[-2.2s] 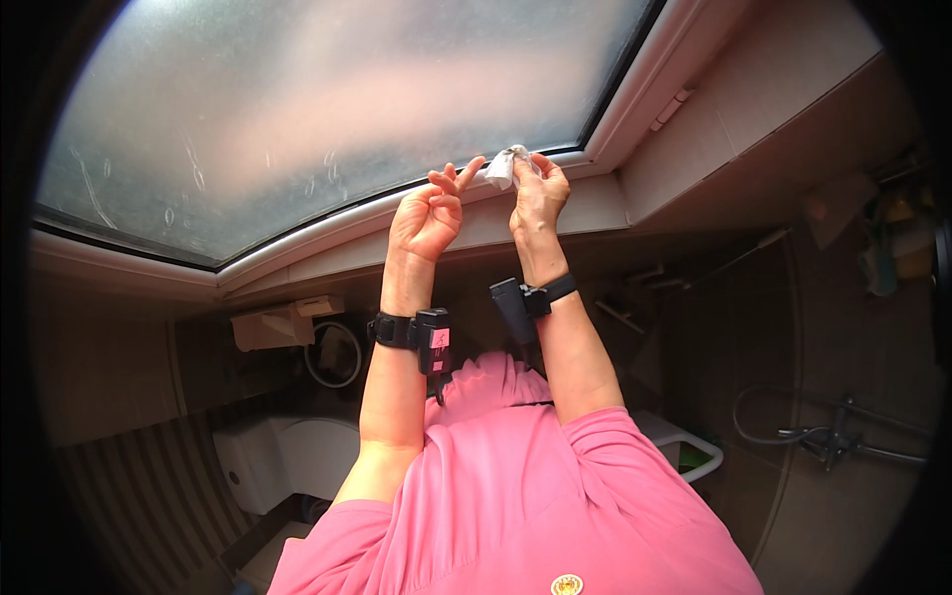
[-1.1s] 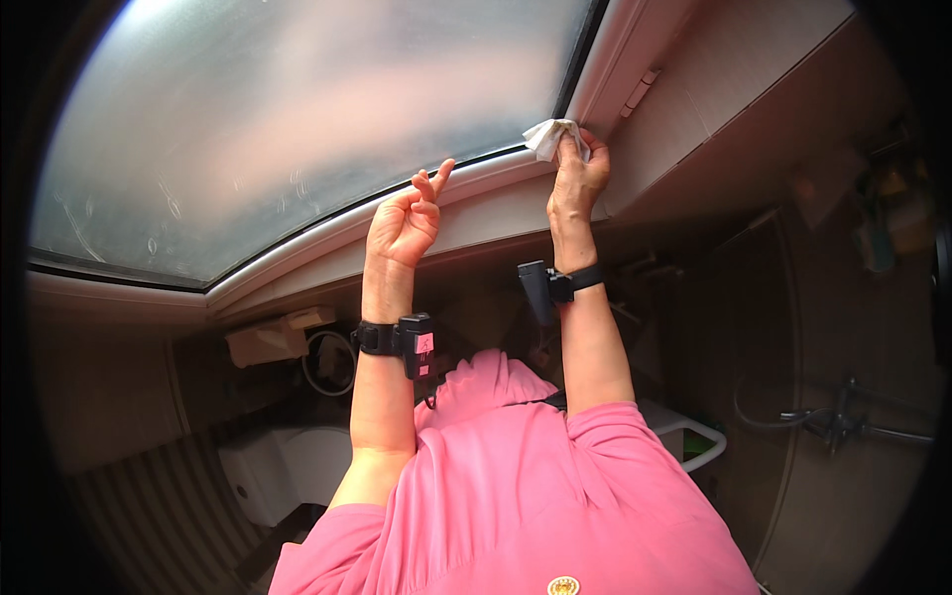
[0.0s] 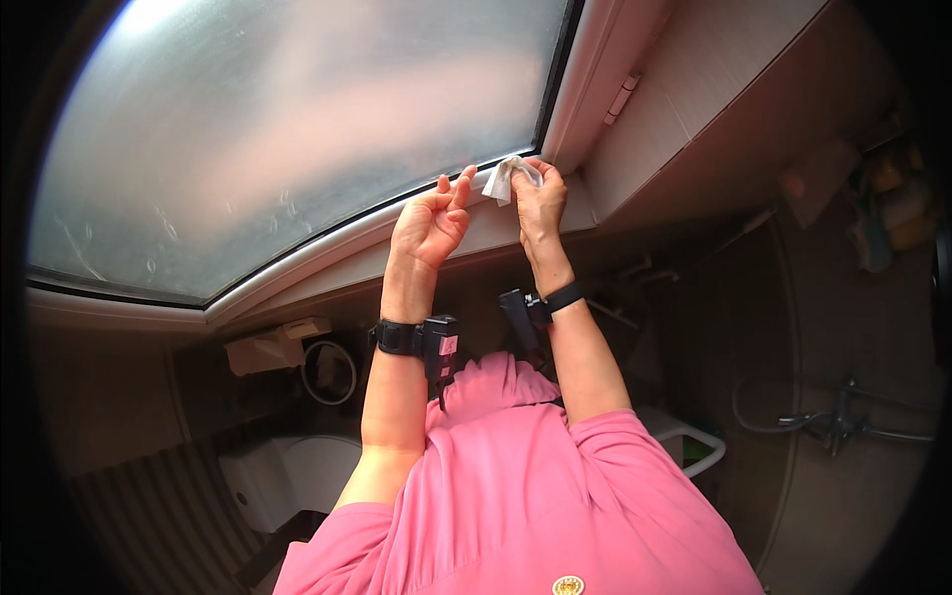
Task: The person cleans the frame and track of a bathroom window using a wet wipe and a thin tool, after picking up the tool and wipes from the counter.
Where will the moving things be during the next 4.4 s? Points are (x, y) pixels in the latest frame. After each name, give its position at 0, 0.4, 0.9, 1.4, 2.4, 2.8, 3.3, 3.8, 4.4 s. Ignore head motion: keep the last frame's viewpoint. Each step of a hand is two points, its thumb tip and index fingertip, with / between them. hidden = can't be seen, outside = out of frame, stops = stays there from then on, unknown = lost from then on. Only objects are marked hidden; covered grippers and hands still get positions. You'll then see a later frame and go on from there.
white wet wipe: (507, 177) (512, 178) (502, 170) (420, 199) (450, 190) (435, 185) (430, 195) (465, 180) (527, 157)
left hand: (449, 193)/(445, 178) (462, 191)/(457, 175) (427, 199)/(424, 183) (385, 217)/(384, 203) (379, 223)/(381, 205) (370, 219)/(372, 203) (396, 197)/(402, 183) (375, 218)/(377, 199) (363, 220)/(364, 205)
right hand: (513, 166)/(523, 161) (516, 170)/(524, 163) (506, 163)/(515, 162) (420, 193)/(427, 193) (463, 176)/(469, 177) (449, 175)/(454, 177) (424, 187)/(430, 190) (478, 167)/(484, 168) (523, 158)/(528, 148)

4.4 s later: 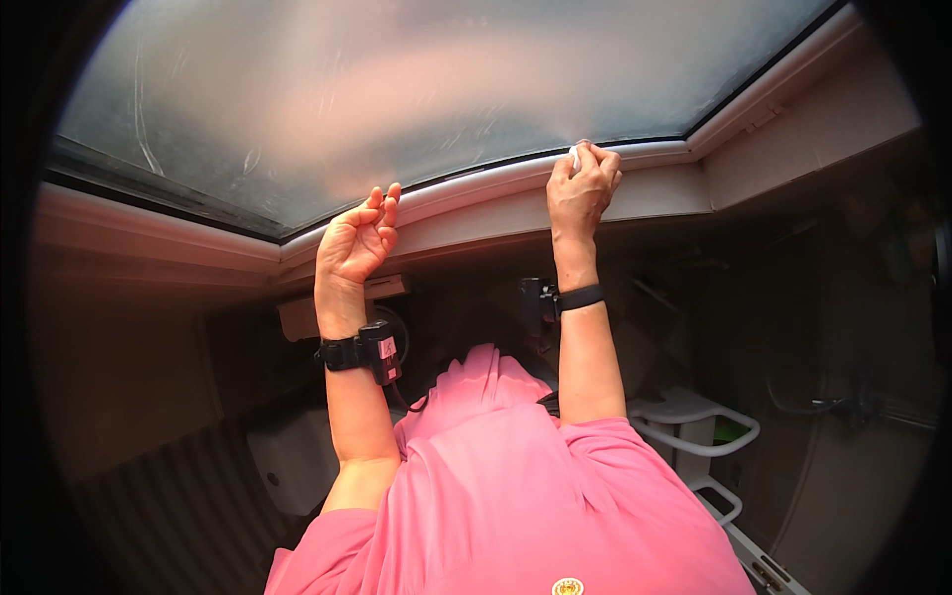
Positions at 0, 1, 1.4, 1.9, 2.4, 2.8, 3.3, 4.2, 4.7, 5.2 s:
white wet wipe: (576, 156) (445, 197) (567, 164) (395, 205) (503, 185) (637, 161) (451, 196) (378, 223) (501, 188) (453, 204)
left hand: (374, 210)/(377, 194) (356, 214)/(353, 209) (363, 214)/(359, 208) (347, 231)/(343, 225) (360, 222)/(358, 215) (381, 219)/(379, 211) (380, 225)/(383, 212) (351, 231)/(349, 226) (360, 220)/(355, 213) (354, 223)/(349, 219)
right hand: (570, 158)/(581, 145) (453, 200)/(449, 196) (572, 166)/(561, 154) (396, 223)/(385, 211) (520, 184)/(507, 175) (646, 166)/(641, 152) (473, 197)/(463, 190) (385, 229)/(386, 224) (515, 194)/(502, 185) (459, 208)/(454, 202)

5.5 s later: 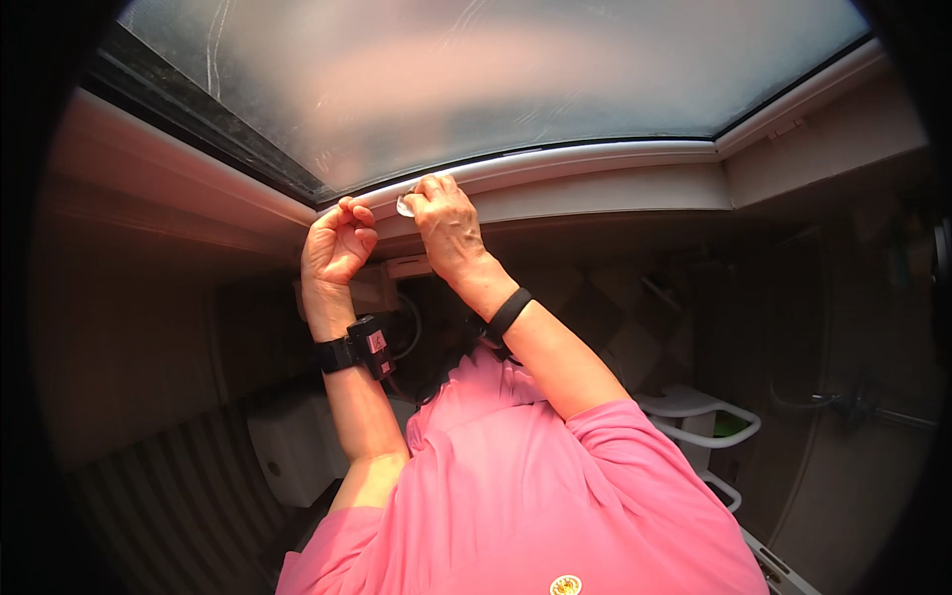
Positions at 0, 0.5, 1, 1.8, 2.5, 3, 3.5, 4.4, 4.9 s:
white wet wipe: (408, 202) (599, 174) (475, 206) (530, 171) (554, 161) (563, 184) (600, 183) (508, 166) (442, 177)
left hand: (349, 208)/(343, 202) (349, 206)/(346, 201) (354, 197)/(347, 191) (353, 204)/(347, 186) (358, 203)/(356, 180) (378, 192)/(377, 174) (377, 195)/(376, 175) (375, 202)/(369, 189) (322, 220)/(323, 201)
right hand: (421, 205)/(419, 198) (597, 190)/(606, 170) (517, 210)/(509, 201) (525, 177)/(537, 163) (534, 172)/(543, 164) (580, 191)/(581, 173) (610, 184)/(622, 181) (506, 184)/(519, 145) (454, 196)/(443, 164)

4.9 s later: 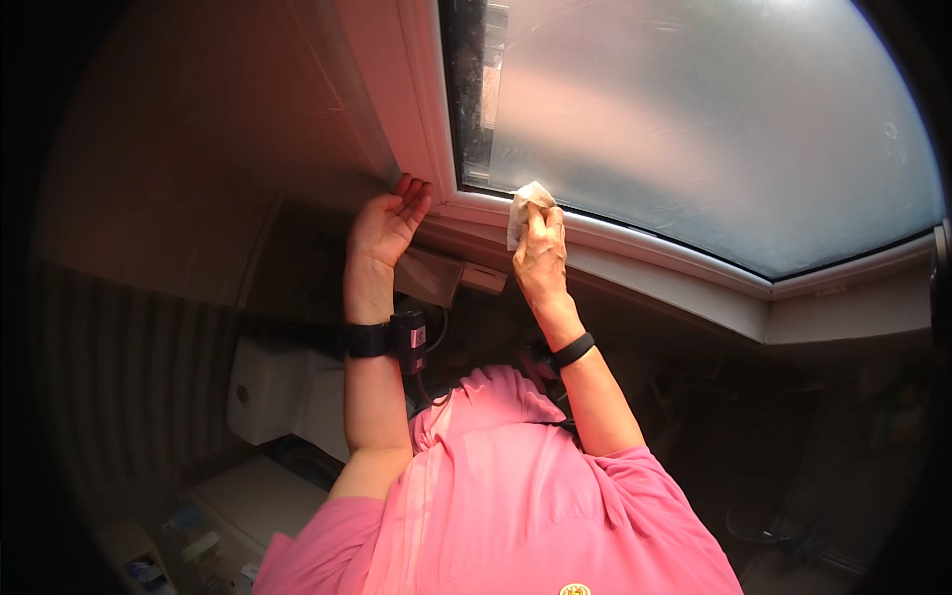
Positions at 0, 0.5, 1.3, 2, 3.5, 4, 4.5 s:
white wet wipe: (528, 208) (530, 204) (488, 182) (486, 172) (432, 194) (524, 202) (490, 197)
left hand: (398, 195)/(406, 179) (418, 195)/(418, 176) (432, 207)/(444, 189) (422, 225)/(433, 208) (426, 193)/(420, 184) (512, 192)/(504, 193) (478, 189)/(472, 194)
right hand: (531, 231)/(535, 197) (533, 225)/(536, 193) (501, 208)/(500, 191) (487, 191)/(483, 178) (529, 222)/(519, 208) (573, 238)/(568, 236) (568, 239)/(564, 239)

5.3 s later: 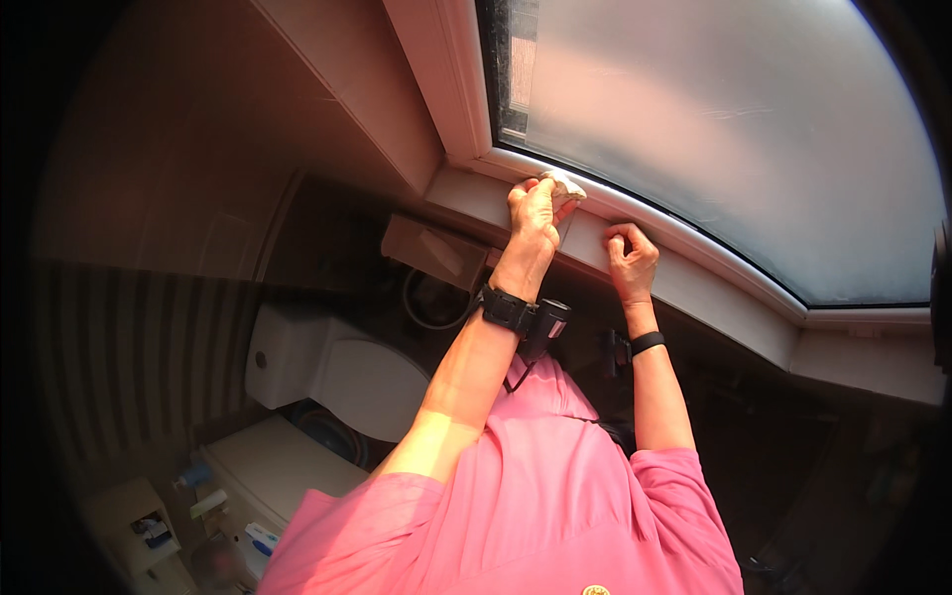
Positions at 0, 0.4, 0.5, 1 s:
white wet wipe: (562, 189) (511, 173) (540, 183) (523, 177)
left hand: (548, 176)/(539, 174) (500, 161)/(491, 161) (526, 167)/(518, 166) (512, 165)/(500, 164)

